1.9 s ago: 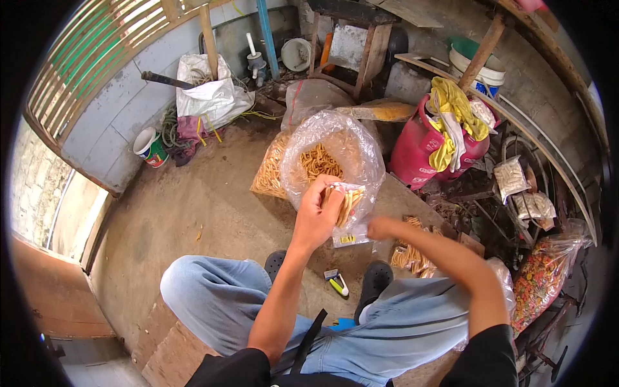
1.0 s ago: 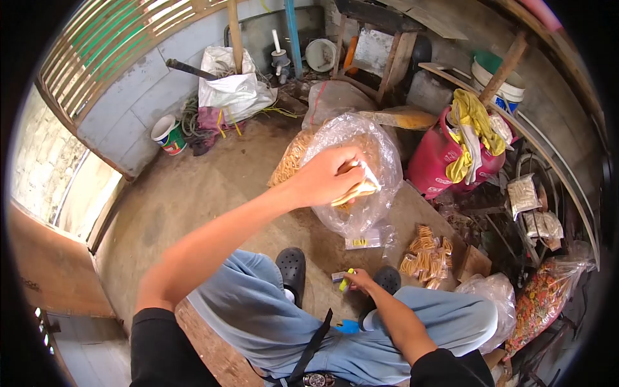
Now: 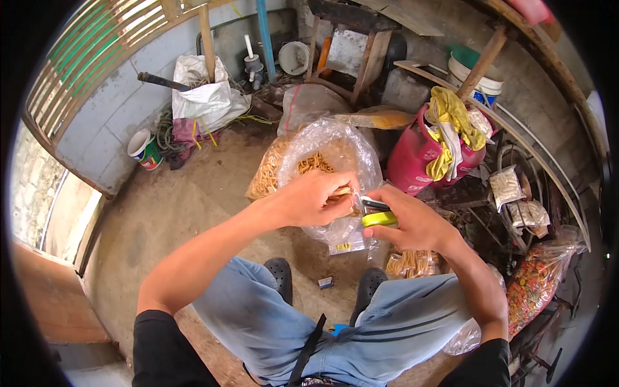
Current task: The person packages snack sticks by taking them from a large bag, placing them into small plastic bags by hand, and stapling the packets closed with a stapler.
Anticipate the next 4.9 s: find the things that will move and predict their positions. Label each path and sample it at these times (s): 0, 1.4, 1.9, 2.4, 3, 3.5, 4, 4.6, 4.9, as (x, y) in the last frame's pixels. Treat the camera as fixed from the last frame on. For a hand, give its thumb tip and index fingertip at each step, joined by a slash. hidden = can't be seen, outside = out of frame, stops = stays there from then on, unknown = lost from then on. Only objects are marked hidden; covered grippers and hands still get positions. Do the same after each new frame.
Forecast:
filled clear snack packet: (346, 196) (338, 200) (333, 198) (338, 205) (368, 217) (410, 233) (417, 261) (415, 252) hidden
lime green and white stapler: (378, 213) (381, 201) (346, 274) (342, 280) (345, 284) stops
left hand: (350, 202)/(351, 195) (341, 191)/(345, 185) (342, 197)/(340, 192) (342, 200)/(340, 196) (370, 209)/(368, 204) (395, 227)/(398, 213) (391, 218)/(389, 211) (387, 188)/(366, 203) (351, 179)/(324, 187)
right hand: (370, 233)/(369, 199) (373, 202)/(367, 196) (342, 281)/(352, 273) (338, 282)/(352, 275) (388, 212)/(378, 206) (408, 233)/(405, 236) (417, 256)/(418, 259) (412, 244)/(411, 248) (370, 226)/(372, 228)

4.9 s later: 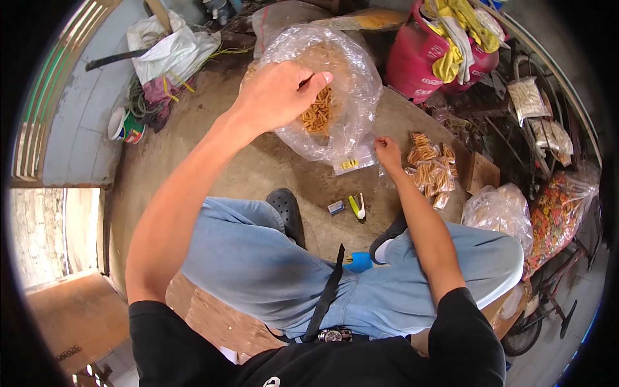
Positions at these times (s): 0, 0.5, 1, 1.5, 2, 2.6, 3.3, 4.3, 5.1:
small clear plastic bag: hidden hidden hidden hidden hidden (371, 145) (383, 160) (372, 167) (331, 53)
left hand: (330, 78)/(297, 96) (289, 109)/(267, 121) (299, 112)/(282, 119) (305, 115)/(288, 118) (307, 113)/(295, 113) (314, 116)/(306, 114) (299, 126)/(292, 122) (312, 122)/(301, 115) (305, 92)/(317, 79)
right hand: (376, 138)/(379, 140) (354, 150)/(368, 143) (360, 153)/(366, 150) (368, 147)/(372, 142) (366, 137)/(377, 129) (376, 135)/(377, 135) (382, 153)/(386, 158) (383, 157)/(386, 159) (382, 45)/(384, 31)

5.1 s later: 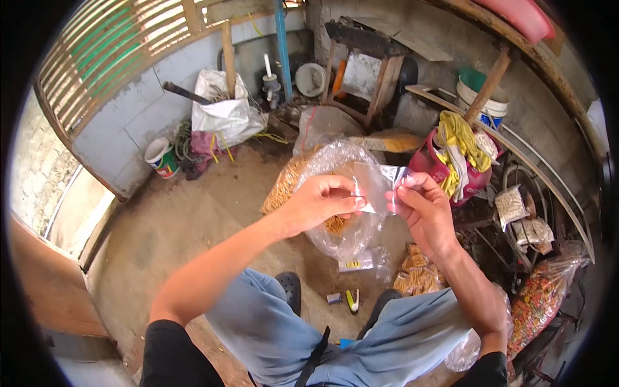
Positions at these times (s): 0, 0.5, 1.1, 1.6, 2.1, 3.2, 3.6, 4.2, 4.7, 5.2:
small clear plastic bag: (378, 188) (362, 185) (379, 212) (382, 216) (381, 211) (379, 192) (384, 183) (375, 187) (376, 177) (366, 187)
left hand: (360, 207)/(364, 199) (344, 178)/(347, 175) (371, 206)/(367, 204) (370, 205)/(378, 201) (369, 210)/(383, 188) (376, 202)/(377, 179) (365, 184)/(367, 179) (367, 179)/(355, 196) (359, 177)/(359, 184) (371, 195)/(359, 157)
right hand: (405, 189)/(408, 180) (372, 212)/(371, 183) (388, 214)/(387, 187) (394, 217)/(393, 200) (392, 213)/(396, 200) (408, 189)/(400, 185) (403, 194)/(393, 179) (406, 199)/(388, 176) (412, 186)/(392, 170) (394, 180)/(377, 175)

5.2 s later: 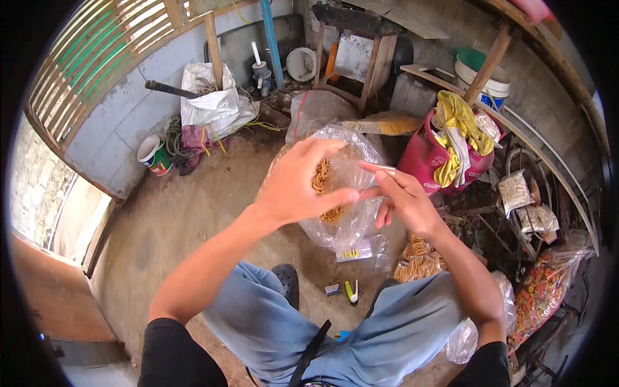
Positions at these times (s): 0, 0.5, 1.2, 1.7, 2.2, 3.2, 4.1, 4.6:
small clear plastic bag: (352, 178) (330, 181) (314, 167) (315, 160) (322, 159) (311, 164) (313, 163) (305, 162)
left hand: (356, 189)/(341, 146) (339, 195)/(336, 164) (311, 184)/(304, 159) (313, 171)/(308, 151) (319, 168)/(315, 150) (309, 175)/(305, 155) (310, 173)/(308, 153) (306, 174)/(298, 153)
right hand: (383, 171)/(365, 164) (347, 173)/(335, 163) (340, 147)/(338, 154) (328, 192)/(324, 188) (313, 187)/(310, 182) (323, 186)/(321, 184) (326, 199)/(329, 202) (337, 184)/(330, 181)

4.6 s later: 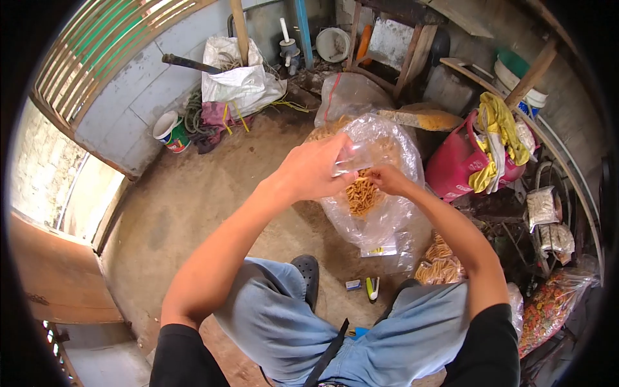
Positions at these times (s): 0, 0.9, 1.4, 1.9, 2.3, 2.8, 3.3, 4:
small clear plastic bag: (353, 159) (394, 202) (394, 200) (406, 160) (397, 163) (349, 218) (321, 228) (315, 225)
pinch of golden snack sticks: (365, 174) (405, 212) (408, 190) (410, 169) (400, 172) (353, 229) (320, 237) (318, 237)
left hand: (354, 172)/(345, 147) (392, 225)/(390, 189) (403, 213)/(398, 177) (374, 139)/(376, 131) (373, 146)/(395, 153) (320, 207)/(341, 199) (307, 226)/(311, 222) (305, 221)/(309, 220)
right hand: (372, 178)/(365, 174) (430, 218)/(424, 196) (413, 226)/(409, 206) (448, 188)/(445, 167) (435, 200)/(432, 185) (395, 253)/(389, 247) (383, 198)/(379, 194) (366, 208)/(371, 207)

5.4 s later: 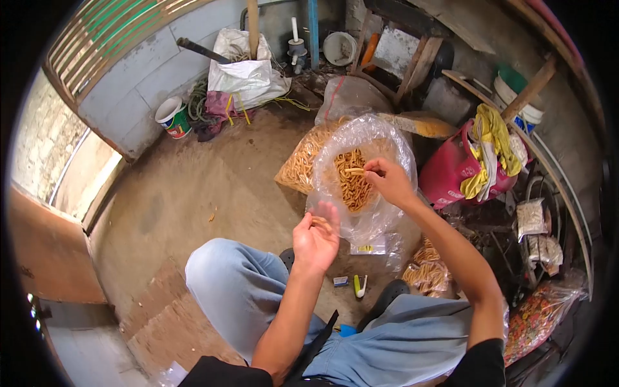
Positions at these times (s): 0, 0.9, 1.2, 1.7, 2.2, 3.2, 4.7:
small clear plastic bag: (322, 215) (341, 207) (339, 204) (341, 207) (339, 208) (309, 208) (327, 204)
pinch of golden snack sticks: (322, 223) (340, 213) (337, 214) (339, 217) (336, 213) (309, 218) (323, 213)
pinch of golden snack sticks: (356, 171) (357, 201) (344, 204) (341, 206) (337, 207) (310, 211) (323, 204)
left hand: (306, 211)/(312, 208) (322, 210)/(332, 201) (319, 209)/(330, 201) (322, 208)/(335, 199) (342, 214)/(344, 200) (299, 204)/(306, 202) (308, 201)/(315, 197)
right hand: (368, 173)/(367, 170) (370, 213)/(372, 205) (361, 216)/(359, 210) (370, 213)/(361, 203) (369, 216)/(362, 205) (375, 190)/(370, 186) (390, 174)/(389, 170)

